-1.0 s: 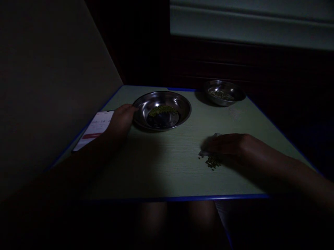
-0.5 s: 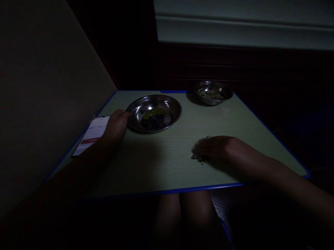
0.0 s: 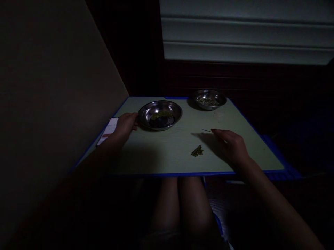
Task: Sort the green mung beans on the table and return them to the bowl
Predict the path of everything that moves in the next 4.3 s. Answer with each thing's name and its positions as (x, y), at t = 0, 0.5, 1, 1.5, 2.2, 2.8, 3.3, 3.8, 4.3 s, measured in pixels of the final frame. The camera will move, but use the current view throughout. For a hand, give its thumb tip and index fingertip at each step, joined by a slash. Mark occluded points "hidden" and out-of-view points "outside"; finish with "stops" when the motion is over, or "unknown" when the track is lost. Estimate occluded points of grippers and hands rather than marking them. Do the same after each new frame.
steel bowl of green mung beans: (160, 115) (162, 115) (153, 126) (168, 156) (188, 196) (193, 188) (195, 188) (194, 188) (189, 189)
small clear plastic scraper: (208, 131) (212, 127) (209, 129) (207, 132) (196, 141) (188, 156) (186, 164) (198, 135) (183, 155)
small pile of green mung beans: (197, 151) (197, 151) (197, 151) (197, 151) (197, 151) (191, 166) hidden hidden hidden
right hand: (218, 139)/(210, 132) (214, 136)/(213, 128) (214, 134)/(214, 126) (211, 134)/(211, 127) (198, 141)/(196, 135) (191, 156)/(188, 147) (189, 165)/(184, 156) (198, 136)/(197, 130) (184, 157)/(181, 148)

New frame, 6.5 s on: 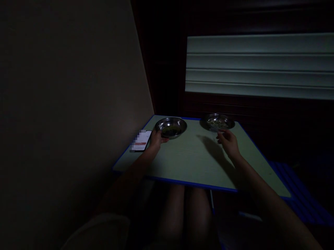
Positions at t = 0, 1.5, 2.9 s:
steel bowl of mixed beans and rice: (218, 123) (217, 122) (189, 146)
small clear plastic scraper: hidden (234, 127) (226, 130)
left hand: (162, 128)/(162, 128) (209, 121)/(206, 122) (175, 142)/(175, 143)

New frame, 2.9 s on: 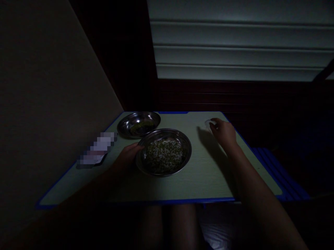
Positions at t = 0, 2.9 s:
small clear plastic scraper: (210, 124) (193, 131)
left hand: (147, 147)/(149, 148) (144, 136)/(148, 133)
right hand: (208, 126)/(211, 121) (196, 132)/(195, 129)

